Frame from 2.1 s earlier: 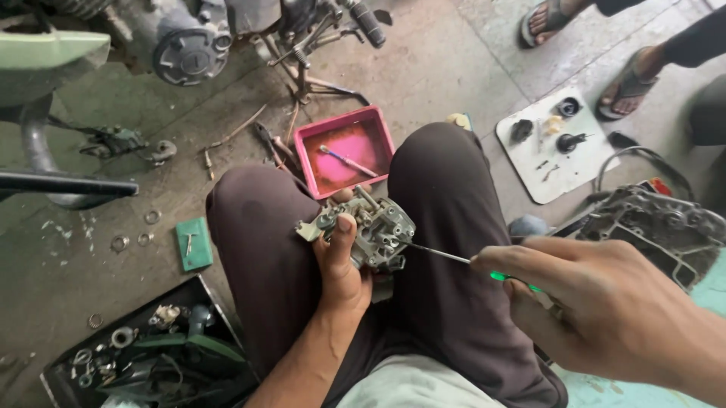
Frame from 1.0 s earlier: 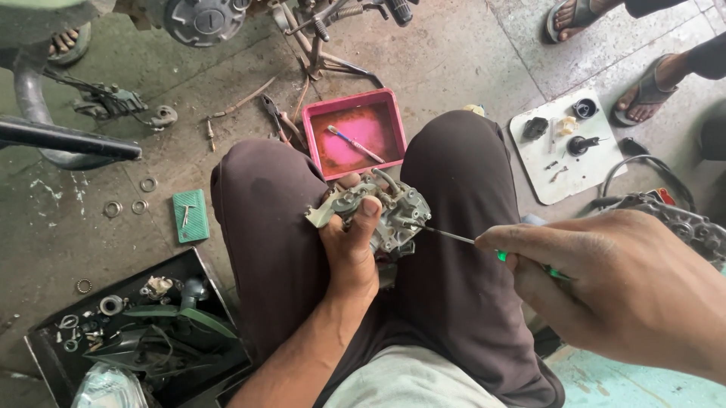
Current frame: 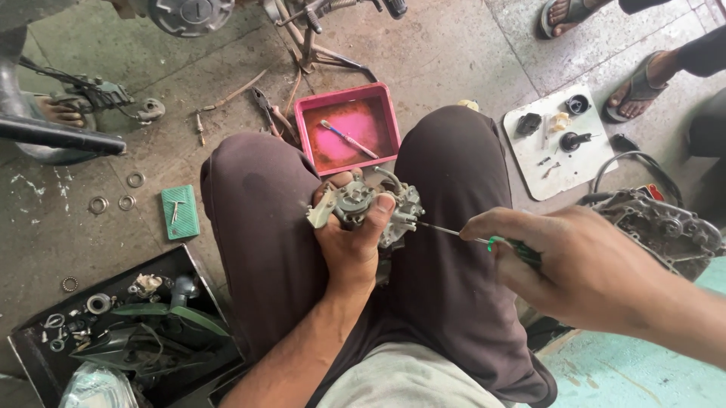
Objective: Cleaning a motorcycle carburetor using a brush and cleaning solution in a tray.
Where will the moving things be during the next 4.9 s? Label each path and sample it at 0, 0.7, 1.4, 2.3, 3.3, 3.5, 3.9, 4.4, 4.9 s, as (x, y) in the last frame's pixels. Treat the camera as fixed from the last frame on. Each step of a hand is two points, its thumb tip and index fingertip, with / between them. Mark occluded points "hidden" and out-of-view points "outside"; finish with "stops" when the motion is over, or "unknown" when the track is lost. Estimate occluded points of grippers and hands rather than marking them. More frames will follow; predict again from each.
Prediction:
grey metal carburetor: (370, 211) (361, 209) (362, 210) (358, 203) (354, 207) (353, 207) (351, 203) (350, 206) (346, 207)
green-handled screwdriver: (484, 240) (478, 239) (475, 236) (467, 226) (465, 223) (468, 223) (463, 218) (474, 217) (462, 213)
left hand: (385, 202)/(352, 180) (382, 200)/(345, 181) (383, 198)/(348, 181) (374, 189)/(343, 177) (366, 189)/(339, 177) (365, 188)/(348, 178) (366, 184)/(353, 181) (363, 186)/(350, 186) (357, 187)/(336, 176)
right hand: (498, 260)/(468, 228) (478, 263)/(468, 238) (482, 262)/(464, 230) (488, 261)/(452, 225) (467, 247)/(482, 215) (474, 248)/(489, 216) (460, 245)/(489, 205) (479, 246)/(502, 218) (464, 240)/(499, 214)

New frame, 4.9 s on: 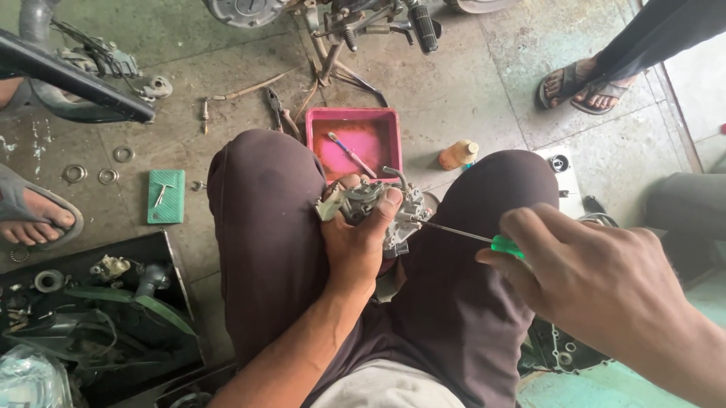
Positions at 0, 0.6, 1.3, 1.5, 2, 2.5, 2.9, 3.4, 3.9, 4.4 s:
grey metal carburetor: (377, 213) (380, 212) (377, 211) (377, 209) (378, 213) (379, 214) (379, 213) (377, 211) (374, 214) (561, 260)
green-handled screwdriver: (492, 241) (495, 242) (492, 238) (484, 237) (491, 242) (483, 241) (492, 243) (493, 245) (575, 251) hidden
left hand: (394, 196)/(371, 182) (398, 198)/(373, 185) (395, 196)/(371, 182) (395, 194)/(372, 184) (395, 198)/(372, 188) (396, 201)/(369, 181) (395, 201)/(363, 182) (395, 198)/(362, 180) (387, 199)/(363, 182) (561, 260)/(606, 204)
right hand: (491, 267)/(528, 249) (491, 269)/(524, 252) (489, 266)/(529, 243) (493, 267)/(528, 248) (484, 275)/(513, 237) (487, 271)/(516, 250) (486, 266)/(525, 257) (486, 275)/(514, 234) (544, 259)/(570, 262) (547, 224)/(528, 193)

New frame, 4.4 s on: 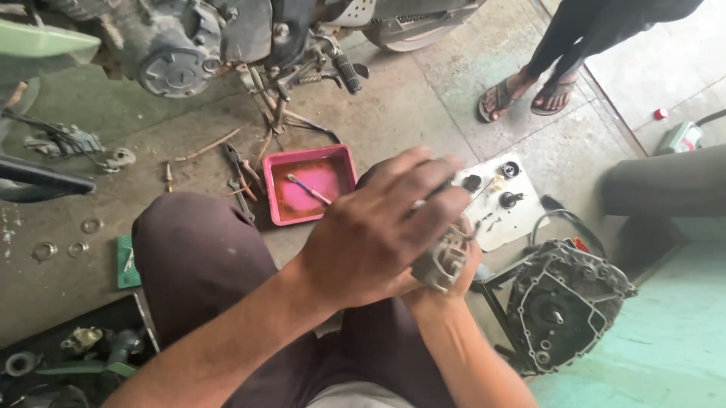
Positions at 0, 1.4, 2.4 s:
grey metal carburetor: (442, 247) (413, 101) (383, 131)
green-handled screwdriver: hidden (476, 106) (414, 113)
left hand: (451, 247)/(457, 192) (426, 70)/(427, 72) (379, 138)/(373, 130)
right hand: (460, 216)/(437, 192) (452, 103)/(451, 111) (403, 120)/(402, 128)

